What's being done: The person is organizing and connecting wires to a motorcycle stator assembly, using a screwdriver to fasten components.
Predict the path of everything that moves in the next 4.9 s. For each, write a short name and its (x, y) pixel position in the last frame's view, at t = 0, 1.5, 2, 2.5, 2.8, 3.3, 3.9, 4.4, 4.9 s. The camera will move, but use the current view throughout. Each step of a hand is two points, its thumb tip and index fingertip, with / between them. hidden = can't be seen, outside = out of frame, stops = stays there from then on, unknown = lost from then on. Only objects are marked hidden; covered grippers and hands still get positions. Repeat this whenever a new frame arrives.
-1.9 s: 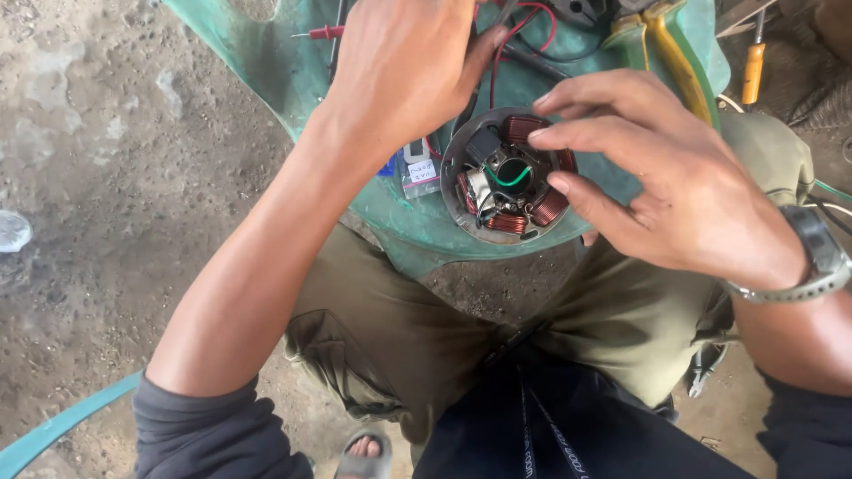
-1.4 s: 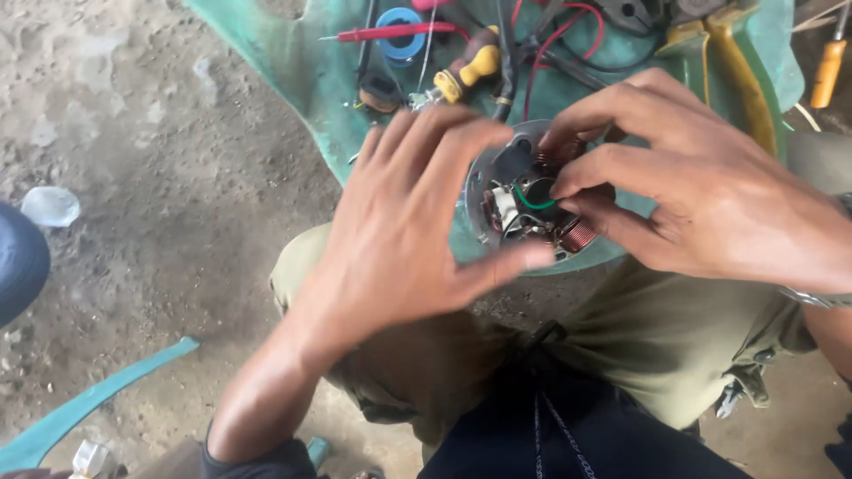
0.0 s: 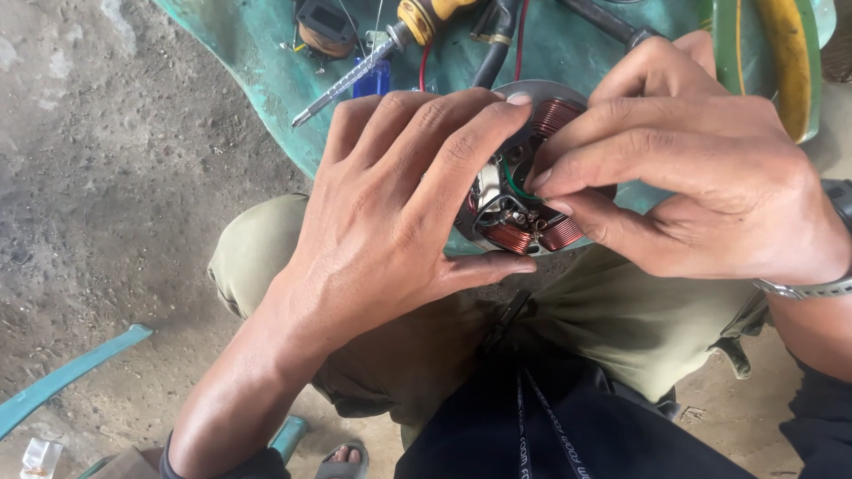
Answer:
short green wire: (519, 189) (526, 172) (522, 160) (516, 175) (513, 178) (508, 168) (506, 170) (510, 168) (514, 165)
left hand: (556, 267)/(518, 103) (500, 136)/(508, 158) (502, 120)/(505, 141) (469, 143)/(487, 147) (470, 153)/(493, 156) (476, 170)/(496, 172) (489, 203)/(482, 190) (491, 201)/(483, 192) (482, 204)/(480, 198)

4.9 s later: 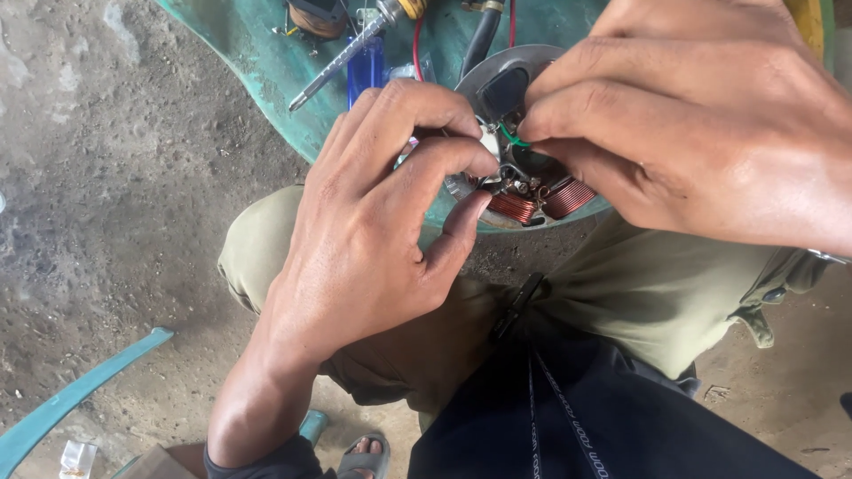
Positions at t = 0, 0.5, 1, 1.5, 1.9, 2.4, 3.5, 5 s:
short green wire: (513, 138) (504, 152) (503, 159) (509, 153) (510, 152) (511, 156) (510, 168) (522, 143)
left hand: (482, 179)/(479, 172) (485, 177)/(485, 171) (485, 179)/(488, 169) (483, 180)/(487, 171) (486, 180)/(492, 172) (488, 180)/(491, 171) (488, 177)/(495, 170) (488, 147)/(497, 179)
right hand: (518, 128)/(531, 134) (555, 99)/(534, 137) (540, 124)/(558, 140) (536, 118)/(538, 118) (560, 100)/(590, 130) (559, 106)/(581, 134) (541, 118)/(582, 151) (540, 111)/(555, 119)

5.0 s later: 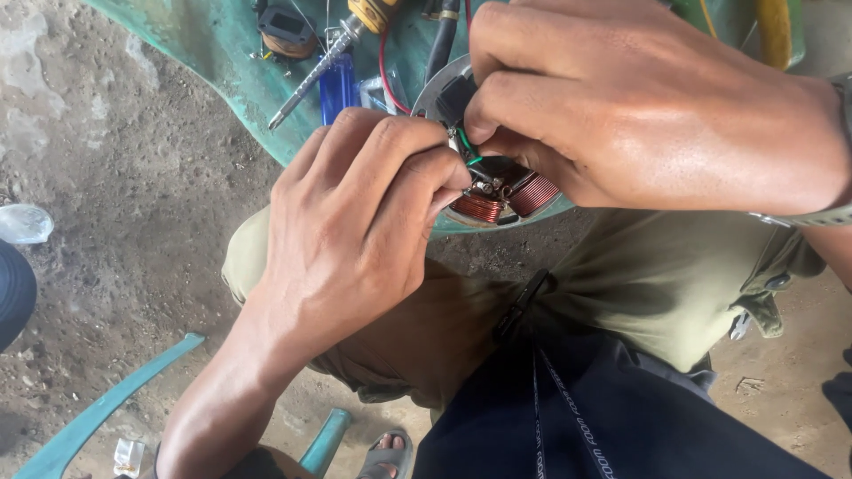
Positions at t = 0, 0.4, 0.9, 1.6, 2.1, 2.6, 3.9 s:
short green wire: (469, 148) (464, 147) (457, 146) (470, 186) (457, 186) hidden hidden
left hand: (426, 156)/(443, 185) (444, 177)/(450, 187) (466, 190)/(466, 174) (442, 170)/(467, 166) (441, 178)/(452, 172) (446, 168)/(446, 181) (449, 155)/(447, 172)
right hand: (491, 115)/(503, 122) (478, 115)/(495, 117) (491, 126)/(496, 134) (492, 175)/(500, 179) (478, 163)/(488, 183) (482, 177)/(484, 171) (496, 181)/(495, 180)

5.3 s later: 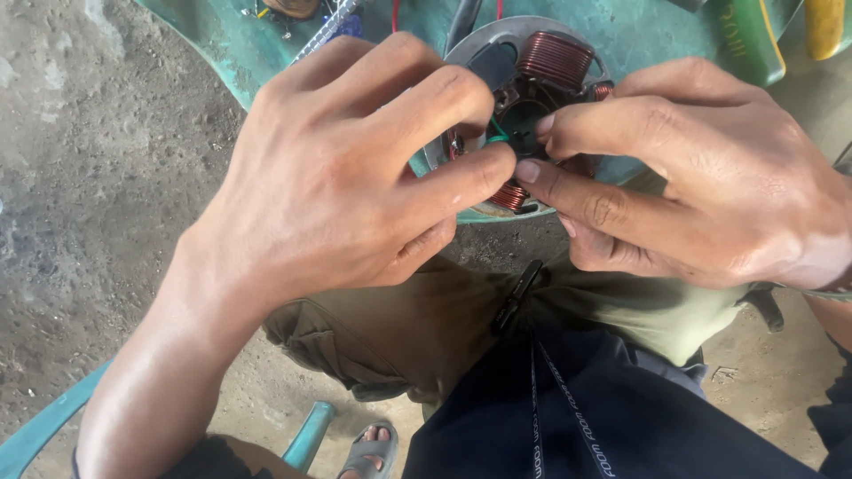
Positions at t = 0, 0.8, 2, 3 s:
left hand: (433, 149)/(468, 161) (440, 144)/(486, 157) (496, 132)/(485, 140) (459, 148)/(486, 165)
right hand: (558, 192)/(546, 145) (531, 180)/(553, 153) (557, 188)/(550, 176) (592, 186)/(553, 164)

